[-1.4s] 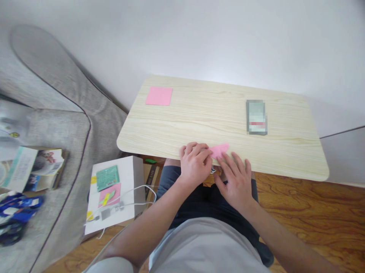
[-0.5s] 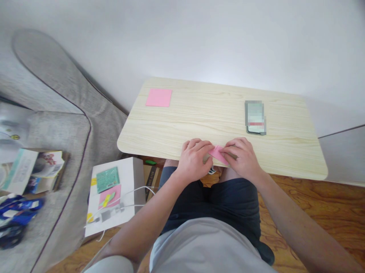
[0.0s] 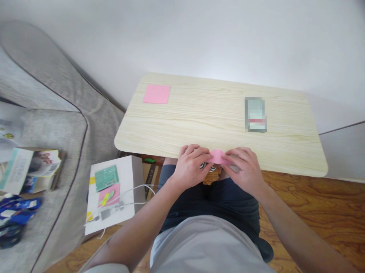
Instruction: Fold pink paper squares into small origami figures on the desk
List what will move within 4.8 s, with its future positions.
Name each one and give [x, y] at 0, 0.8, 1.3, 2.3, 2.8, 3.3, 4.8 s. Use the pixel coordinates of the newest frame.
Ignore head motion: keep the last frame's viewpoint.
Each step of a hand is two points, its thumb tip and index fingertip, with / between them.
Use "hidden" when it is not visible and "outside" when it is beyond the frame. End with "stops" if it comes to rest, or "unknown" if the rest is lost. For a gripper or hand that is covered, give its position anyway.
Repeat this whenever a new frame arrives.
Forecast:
folded pink origami paper: [217, 157] [218, 157] [218, 157] [216, 150] stops
left hand: [212, 163]/[213, 159] [213, 161]/[213, 160] [211, 161]/[214, 161] [210, 155]/[212, 154] [210, 153]/[212, 153] stops
right hand: [224, 164]/[223, 158] [226, 165]/[223, 158] [225, 165]/[222, 158] [219, 158]/[219, 155] [221, 157]/[221, 156] [220, 155]/[221, 155] [226, 154]/[227, 154]

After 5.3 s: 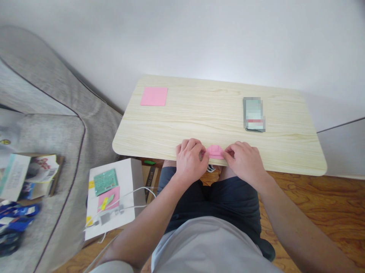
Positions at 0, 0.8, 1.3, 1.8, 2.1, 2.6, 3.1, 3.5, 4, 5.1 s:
folded pink origami paper: [215, 152] [215, 153] [216, 152] [216, 151] [215, 153] [214, 153] [215, 159] [215, 161] [216, 154] [216, 155]
left hand: [206, 153]/[206, 154] [202, 154]/[204, 149] [206, 158]/[217, 155] [210, 160]/[215, 156] [207, 161]/[213, 156] [202, 162]/[206, 155] [201, 167]/[206, 163] [203, 165]/[206, 164] [206, 150]/[208, 149] [207, 151]/[210, 151]
right hand: [223, 152]/[228, 156] [224, 153]/[229, 152] [227, 156]/[220, 156] [219, 168]/[218, 157] [222, 169]/[222, 155] [226, 169]/[226, 156] [228, 168]/[226, 163] [229, 168]/[227, 166] [229, 154]/[229, 151] [229, 154]/[224, 152]

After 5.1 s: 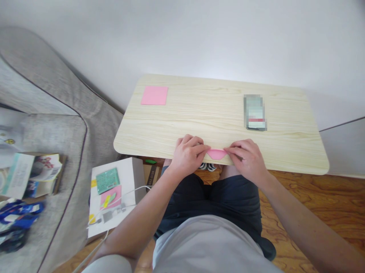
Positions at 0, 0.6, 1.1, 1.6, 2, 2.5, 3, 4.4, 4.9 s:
folded pink origami paper: [216, 153] [216, 155] [217, 157] [216, 158] [217, 159] [217, 162] [216, 156] [218, 151] [219, 156]
left hand: [207, 150]/[211, 150] [209, 153]/[213, 152] [208, 154]/[213, 153] [207, 156]/[212, 155] [208, 160]/[212, 156] [206, 165]/[210, 159] [210, 156]/[209, 156] [212, 152]/[213, 153] [212, 159]/[213, 159]
right hand: [229, 152]/[224, 151] [230, 156]/[224, 152] [231, 158]/[225, 154] [231, 162]/[225, 156] [231, 160]/[226, 157] [229, 166]/[226, 159] [226, 157]/[224, 157] [226, 157]/[225, 156] [228, 166]/[225, 162]

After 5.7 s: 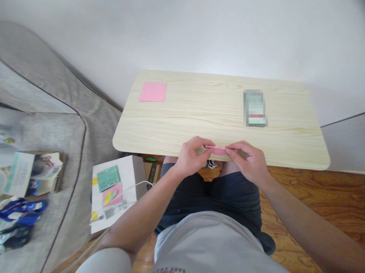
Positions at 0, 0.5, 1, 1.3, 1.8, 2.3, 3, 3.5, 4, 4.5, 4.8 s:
folded pink origami paper: [219, 149] [218, 149] [219, 145] [220, 146] [220, 149] [221, 151] [220, 153] [223, 141] [222, 134] stops
left hand: [213, 150]/[215, 146] [213, 148]/[215, 146] [216, 144]/[216, 143] [216, 142]/[218, 143] [217, 142]/[220, 142] [219, 140]/[219, 141] [220, 142]/[220, 146] [229, 148]/[223, 145] [224, 141]/[218, 144] [218, 140]/[214, 143] [216, 141]/[211, 136]
right hand: [228, 152]/[226, 150] [223, 149]/[222, 149] [225, 146]/[224, 145] [224, 145]/[223, 146] [221, 147]/[221, 148] [222, 147]/[222, 149] [221, 148]/[221, 148] [228, 137]/[226, 139] [232, 132]/[231, 134] [231, 135]/[230, 135] [232, 137]/[232, 135]

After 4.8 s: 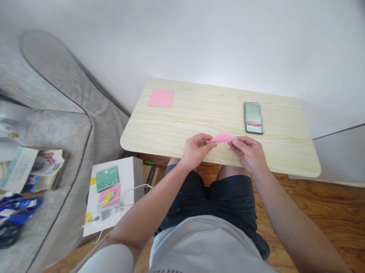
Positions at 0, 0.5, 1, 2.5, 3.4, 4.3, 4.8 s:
left hand: [219, 144]/[214, 140] [216, 138]/[213, 140] [222, 144]/[221, 144] stops

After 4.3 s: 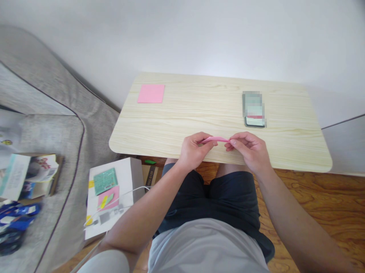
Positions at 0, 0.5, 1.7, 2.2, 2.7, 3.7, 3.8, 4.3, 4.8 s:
left hand: [218, 142]/[216, 142] [218, 143]/[217, 143] [223, 142]/[222, 144] [221, 143]/[221, 144] [220, 143]/[221, 144] [220, 145]/[221, 145] [221, 145]/[221, 145] [221, 146]/[222, 146] [221, 147]/[223, 147]
right hand: [231, 141]/[232, 139] [231, 141]/[232, 138] [229, 144]/[228, 141] [229, 144]/[227, 143] [228, 145]/[227, 144] [230, 145]/[227, 144] [231, 146]/[227, 144] [230, 146]/[226, 146] [229, 147]/[227, 149]

